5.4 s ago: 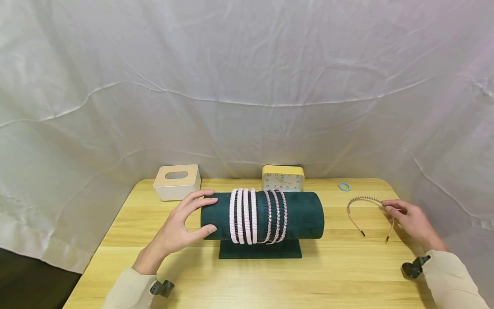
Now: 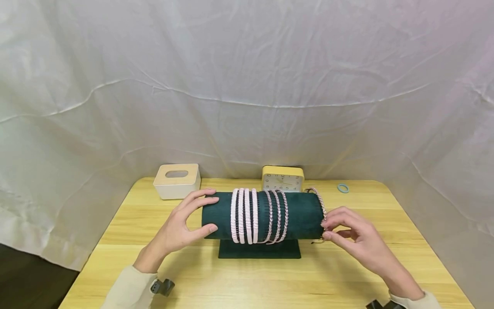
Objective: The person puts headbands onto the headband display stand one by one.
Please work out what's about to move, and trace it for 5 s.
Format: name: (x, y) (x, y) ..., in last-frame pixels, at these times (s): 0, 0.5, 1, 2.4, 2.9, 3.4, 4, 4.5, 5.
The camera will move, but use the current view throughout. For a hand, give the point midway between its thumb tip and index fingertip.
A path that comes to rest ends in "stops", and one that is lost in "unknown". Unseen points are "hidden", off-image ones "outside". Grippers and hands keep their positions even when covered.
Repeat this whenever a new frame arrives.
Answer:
thin pink braided headband: (322, 204) (319, 209) (318, 214) (308, 216) (304, 216) (299, 216) (294, 215) stops
right hand: (326, 233) (322, 227) (320, 221) (308, 221) (304, 222) (298, 222) (293, 222) stops

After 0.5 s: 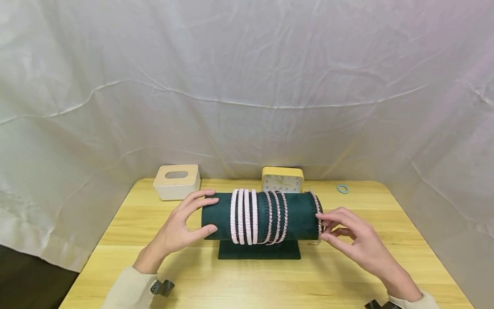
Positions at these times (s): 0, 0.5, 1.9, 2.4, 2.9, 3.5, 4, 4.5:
thin pink braided headband: (319, 209) (317, 215) (307, 216) (304, 216) (299, 216) (294, 216) stops
right hand: (321, 228) (320, 222) (307, 222) (303, 223) (298, 223) (293, 222) stops

